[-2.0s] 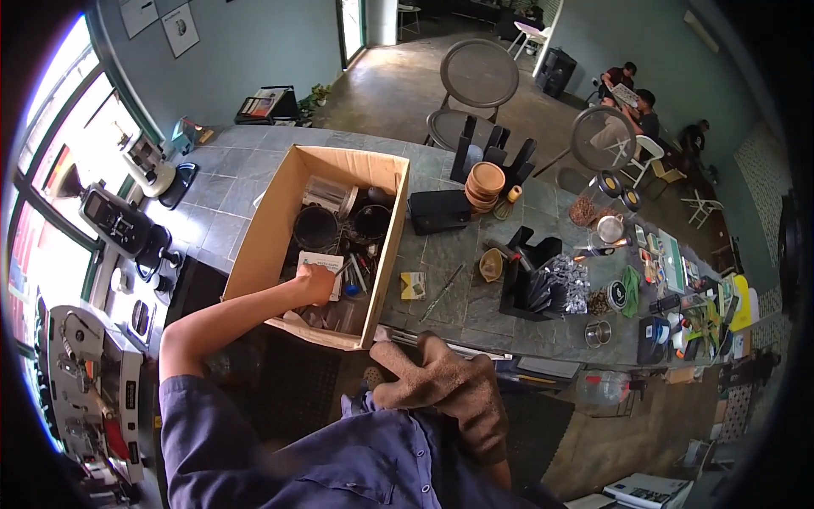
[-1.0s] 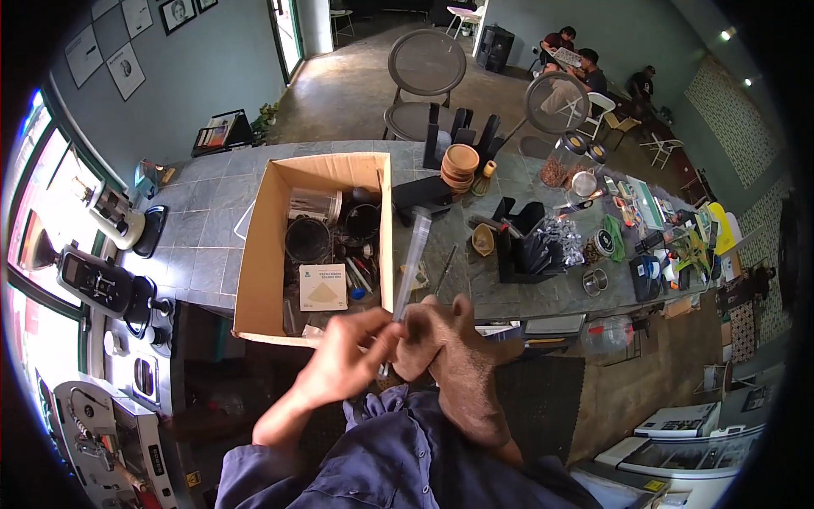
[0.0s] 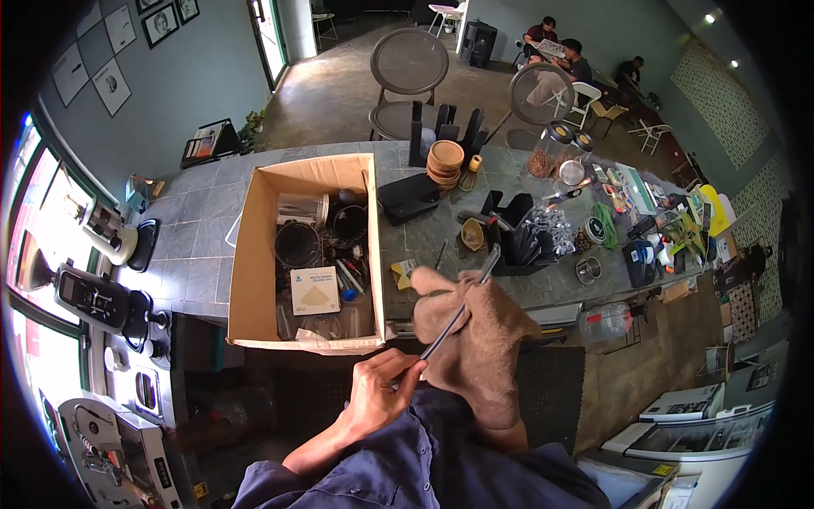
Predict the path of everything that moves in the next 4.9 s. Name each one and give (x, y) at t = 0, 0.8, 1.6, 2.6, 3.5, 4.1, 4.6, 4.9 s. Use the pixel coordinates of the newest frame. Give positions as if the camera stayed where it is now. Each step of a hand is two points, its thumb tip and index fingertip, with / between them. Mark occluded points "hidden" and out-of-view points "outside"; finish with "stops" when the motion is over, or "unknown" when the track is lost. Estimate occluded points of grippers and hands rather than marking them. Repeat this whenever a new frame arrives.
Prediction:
brown cloth: (477, 344) (470, 354) (526, 359) (553, 339) (473, 357) (452, 371) stops
wrapped black straw: (458, 309) (443, 316) (469, 258) hidden hidden hidden hidden hidden
left hand: (422, 365)/(421, 361) (420, 362)/(409, 351) (447, 241)/(447, 241) (526, 273)/(519, 268) (335, 249)/(329, 249) (357, 280)/(357, 272) (354, 276)/(353, 270) (329, 277)/(328, 268)
right hand: (445, 317)/(450, 310) (434, 329)/(435, 311) (496, 345)/(490, 344) (524, 330)/(519, 319) (440, 348)/(427, 330) (420, 357)/(418, 329) stops

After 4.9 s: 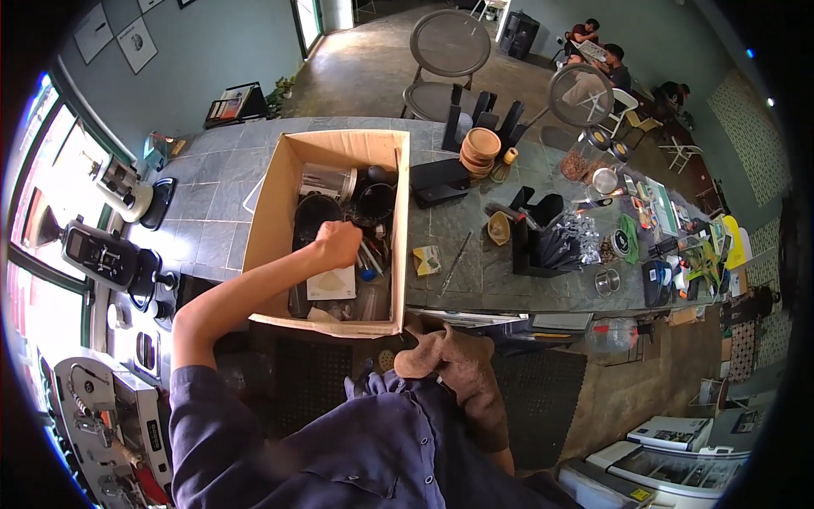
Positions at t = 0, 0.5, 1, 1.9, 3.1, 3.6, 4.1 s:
brown cloth: (458, 372) (457, 373) (463, 370) (461, 374) (461, 359) (467, 358) (468, 355)
white and blue coffee filter box: (331, 280) (356, 267) (355, 263) (346, 259) (352, 274) (353, 265) (348, 265)
left hand: (346, 255)/(345, 246) (324, 256)/(323, 260) (316, 271)/(315, 264) (331, 244)/(315, 243) (312, 271)/(297, 267) (346, 270)/(341, 275) (314, 255)/(311, 257)
right hand: (428, 354)/(428, 323) (417, 344)/(421, 327) (424, 346)/(429, 328) (424, 348)/(430, 327) (419, 339)/(420, 317) (426, 337)/(425, 316) (439, 338)/(429, 320)

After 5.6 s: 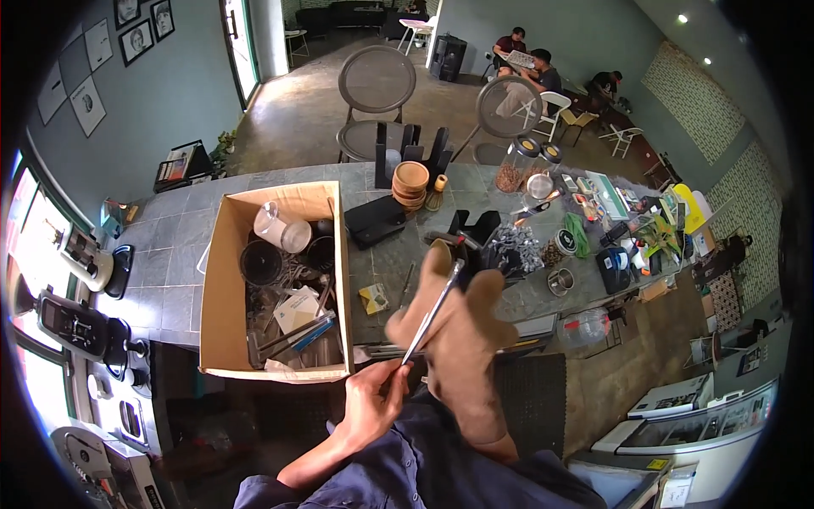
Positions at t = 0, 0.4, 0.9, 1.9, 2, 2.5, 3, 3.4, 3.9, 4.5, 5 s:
brown cloth: (458, 337) (470, 382) (553, 344) (532, 334) (521, 343) (473, 368) (444, 389) (436, 395) (420, 374) (426, 376) (455, 343)
wrapped black straw: (432, 313) (419, 345) (502, 294) hidden hidden hidden hidden hidden hidden hidden hidden
wrapped black straw: hidden hidden hidden hidden hidden hidden hidden (298, 310) (394, 312) (407, 308) (396, 338)
wrapped black straw: hidden hidden hidden hidden hidden hidden hidden (303, 312) (399, 316) (413, 311) (410, 340)
left hand: (402, 370)/(407, 367) (428, 355)/(420, 344) (484, 280)/(482, 280) (421, 287)/(408, 288) (314, 278)/(304, 279) (277, 347)/(274, 339) (281, 339)/(280, 330) (288, 329)/(283, 327) (375, 352)/(368, 346) (380, 357)/(375, 354) (380, 378)/(373, 378)
right hand: (414, 333)/(427, 314) (430, 364)/(420, 351) (520, 333)/(519, 333) (500, 355)/(494, 333) (485, 362)/(478, 342) (430, 387)/(418, 353) (395, 401)/(388, 358) (388, 395)/(389, 359) (387, 336)/(381, 310) (384, 348)/(384, 341) (430, 319)/(433, 323)

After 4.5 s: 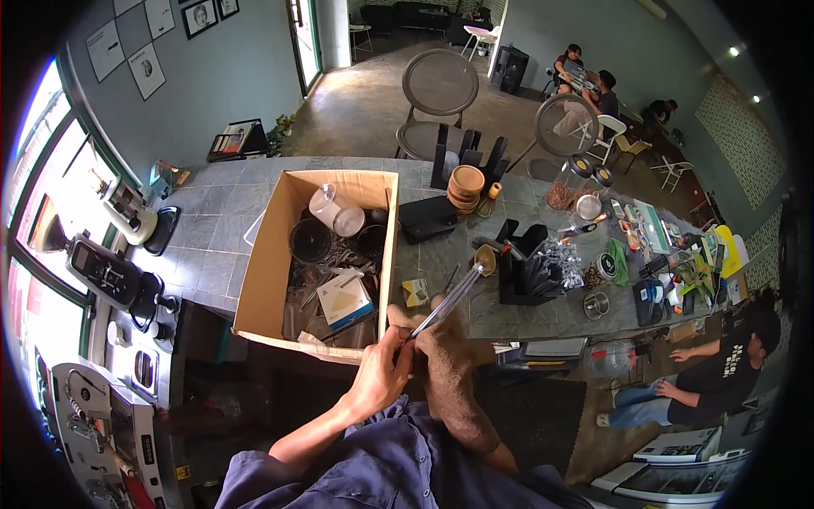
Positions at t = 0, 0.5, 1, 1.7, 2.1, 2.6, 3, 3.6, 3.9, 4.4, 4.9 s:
brown cloth: (452, 372) (486, 339) (449, 377) (479, 342) (492, 347) (460, 374) (455, 378) (472, 381) (498, 386) (551, 371) (581, 344)
wrapped black straw: (444, 303) (428, 331) (442, 302) (446, 329) (428, 317) (441, 320) (406, 317) (415, 312) (421, 257) (538, 276) hidden
wrapped black straw: (449, 307) (442, 334) (456, 302) (451, 333) (446, 317) (446, 321) (376, 287) (336, 281) (302, 252) (528, 291) (532, 300)
left hand: (410, 346)/(406, 343) (406, 367)/(399, 367) (418, 347)/(411, 347) (421, 366)/(413, 369) (411, 362)/(404, 365) (422, 359)/(415, 364) (400, 324)/(398, 320) (408, 299)/(408, 299) (405, 242)/(410, 238) (534, 281)/(536, 274) (527, 302)/(526, 287)
right hand: (415, 339)/(417, 331) (466, 312)/(468, 317) (406, 350)/(415, 323) (440, 328)/(457, 312) (431, 327)/(438, 325) (445, 321)/(439, 328) (440, 344)/(440, 339) (449, 352)/(449, 339) (469, 373)/(485, 353) (520, 367)/(540, 335) (560, 348)/(569, 318)

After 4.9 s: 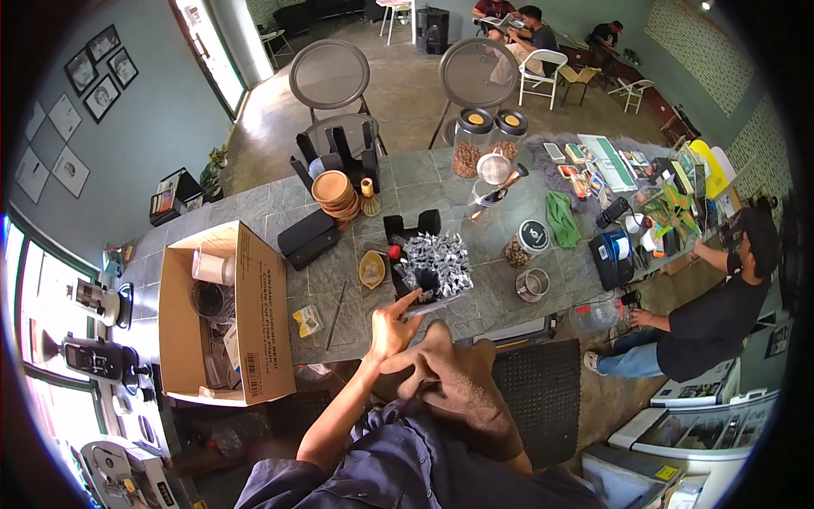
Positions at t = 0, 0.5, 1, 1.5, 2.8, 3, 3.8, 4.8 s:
brown cloth: (458, 379) (439, 372) (373, 404) (316, 407) (352, 423) (376, 425) (480, 392) (383, 385)
wrapped black straw: (429, 308) (406, 311) (368, 331) (324, 372) (301, 376) (316, 378) (417, 289) hidden
left hand: (422, 311)/(418, 294) (374, 345)/(384, 350) (346, 379)/(353, 383) (305, 408)/(311, 411) (288, 388)/(286, 383) (287, 376)/(290, 375) (414, 300)/(414, 292) (235, 338)/(230, 335)
right hand: (432, 383)/(429, 352) (401, 354)/(388, 306) (334, 383)/(334, 356) (286, 389)/(283, 381) (341, 399)/(322, 377) (370, 387)/(346, 375) (453, 354)/(458, 345) (334, 387)/(342, 360)

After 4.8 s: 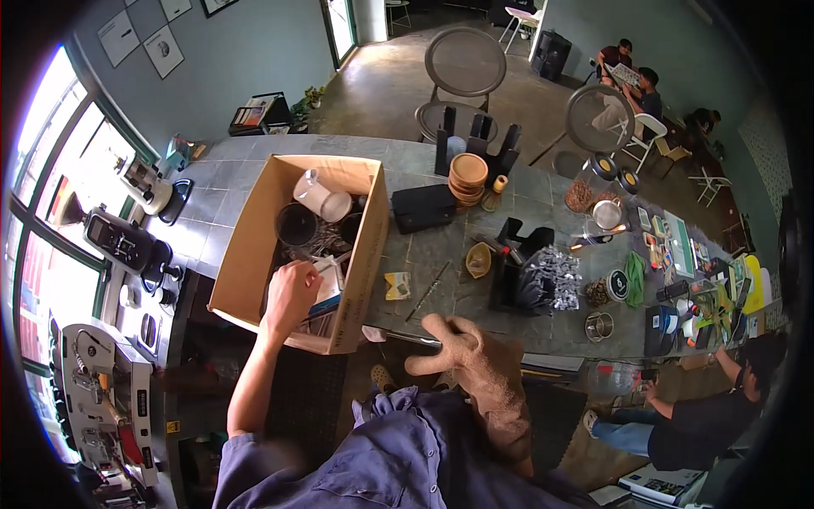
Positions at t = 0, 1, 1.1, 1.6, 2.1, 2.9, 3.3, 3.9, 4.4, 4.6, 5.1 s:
brown cloth: (481, 372) (384, 388) (387, 383) (383, 379) (437, 354) (454, 400) (533, 404) (569, 396) (525, 377) (497, 374) (428, 392)
wrapped black straw: hidden (392, 303) (398, 303) (394, 331) (397, 338) (422, 341) (503, 334) (530, 291) hidden hidden hidden
left hand: (325, 277)/(318, 272) (344, 348)/(352, 363) (350, 353)/(356, 366) (347, 375)/(355, 393) (350, 385)/(358, 401) (418, 348)/(415, 338) (491, 305)/(489, 309) (525, 297)/(525, 292) (425, 301)/(424, 284) (326, 280)/(319, 281) (312, 333)/(301, 322)
right hand: (427, 361)/(449, 337) (354, 345)/(369, 311) (354, 338)/(369, 308) (355, 328)/(365, 342) (386, 323)/(385, 319) (447, 361)/(456, 342) (522, 374)/(523, 355) (545, 374)/(555, 350) (497, 369)/(503, 336) (452, 361)/(448, 330) (384, 376)/(365, 360)

